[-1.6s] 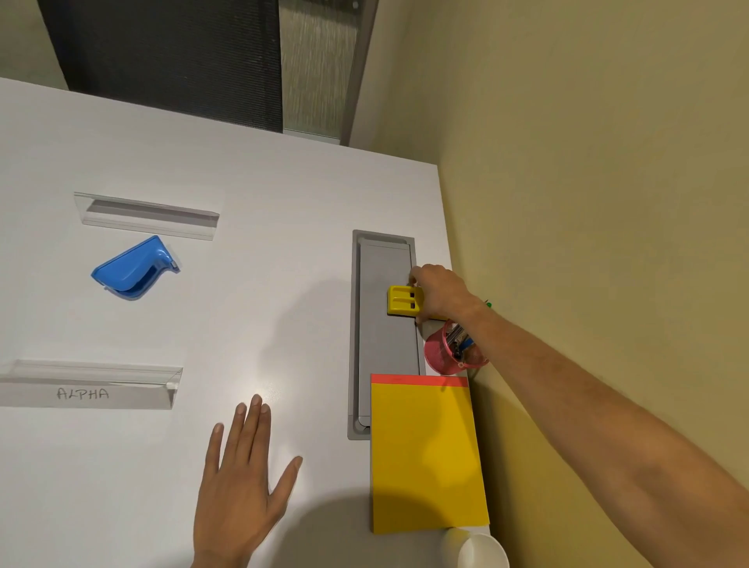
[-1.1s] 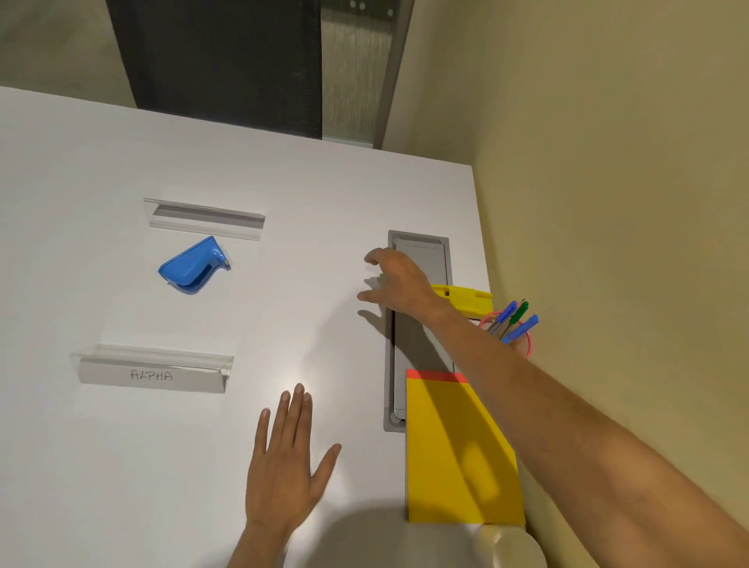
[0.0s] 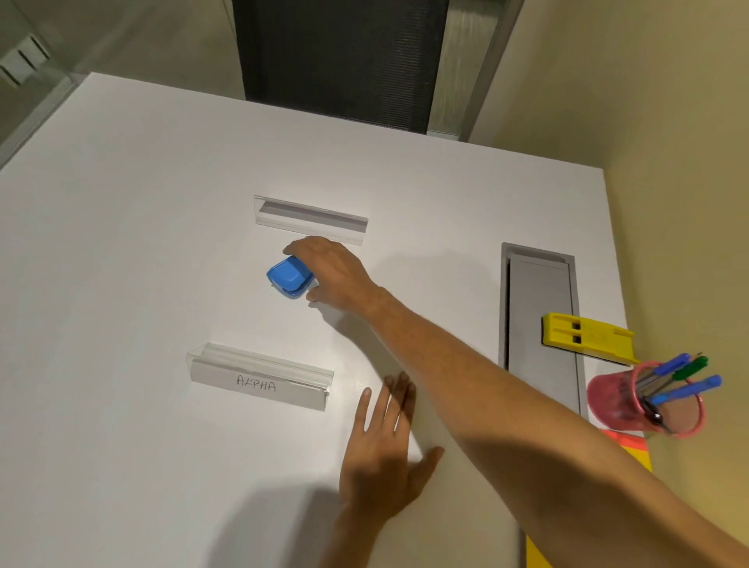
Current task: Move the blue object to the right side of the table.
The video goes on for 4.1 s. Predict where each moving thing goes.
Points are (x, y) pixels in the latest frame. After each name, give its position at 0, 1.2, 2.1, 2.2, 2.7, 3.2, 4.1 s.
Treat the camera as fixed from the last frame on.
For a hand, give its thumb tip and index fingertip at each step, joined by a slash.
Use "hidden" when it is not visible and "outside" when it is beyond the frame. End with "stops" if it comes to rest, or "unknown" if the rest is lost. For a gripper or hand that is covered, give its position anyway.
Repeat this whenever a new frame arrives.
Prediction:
blue tape dispenser: (297, 274) (288, 257) (350, 284) (350, 287) (358, 293) (354, 297) (585, 277)
left hand: (444, 449)/(416, 398) (436, 442)/(409, 391) stops
right hand: (314, 298)/(294, 251) (289, 242)/(290, 249) (354, 271)/(366, 271) (359, 274)/(368, 276) (385, 270)/(393, 271) (364, 306)/(350, 284) (590, 299)/(596, 267)

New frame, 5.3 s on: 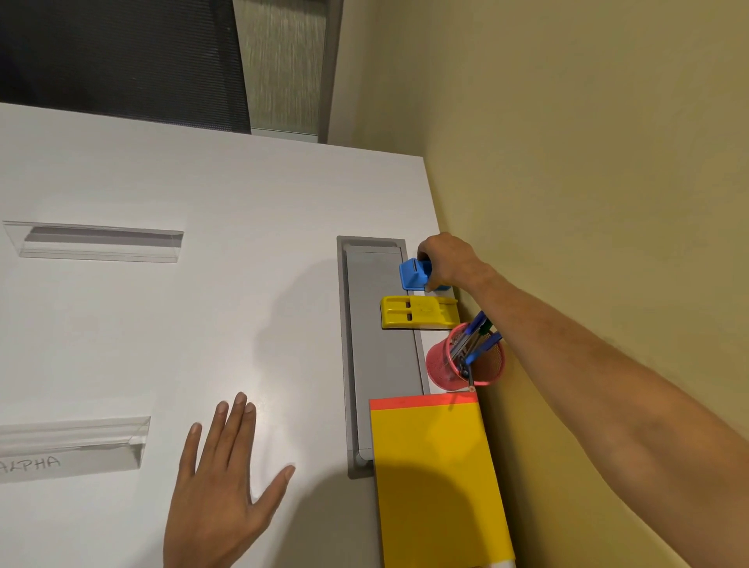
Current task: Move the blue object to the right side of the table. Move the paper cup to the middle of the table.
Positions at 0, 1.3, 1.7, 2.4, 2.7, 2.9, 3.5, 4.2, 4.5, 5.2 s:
left hand: (284, 470)/(248, 409) (294, 544)/(232, 445) outside/(321, 525) outside outside outside outside unknown
right hand: (428, 294)/(426, 265) (408, 455)/(452, 371) outside/(505, 528) outside outside outside outside unknown

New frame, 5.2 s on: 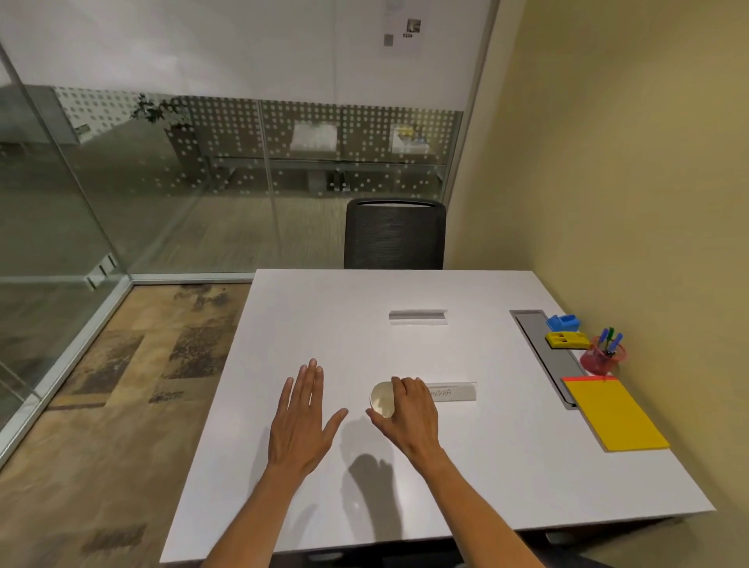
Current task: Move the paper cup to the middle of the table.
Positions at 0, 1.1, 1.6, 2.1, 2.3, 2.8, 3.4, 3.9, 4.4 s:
white paper cup: (383, 399) (325, 372) (346, 369) (375, 342) (400, 339) (407, 341) (432, 321) (465, 308) (469, 303)
white paper cup: hidden (315, 386) (336, 383) (349, 373) (350, 374) (352, 378) stops
left hand: (343, 410)/(316, 370) (327, 399)/(328, 371) (343, 399)/(348, 368) (359, 388)/(349, 365) (356, 393)/(347, 364) (359, 395)/(350, 368) (349, 401)/(332, 370) (349, 409)/(334, 376) (328, 386)/(332, 374)
right hand: (367, 412)/(392, 394) (304, 372)/(332, 369) (329, 372)/(353, 365) (363, 341)/(383, 336) (388, 336)/(411, 332) (395, 337)/(417, 334) (423, 320)/(446, 311) (455, 312)/(474, 308) (462, 305)/(480, 303)

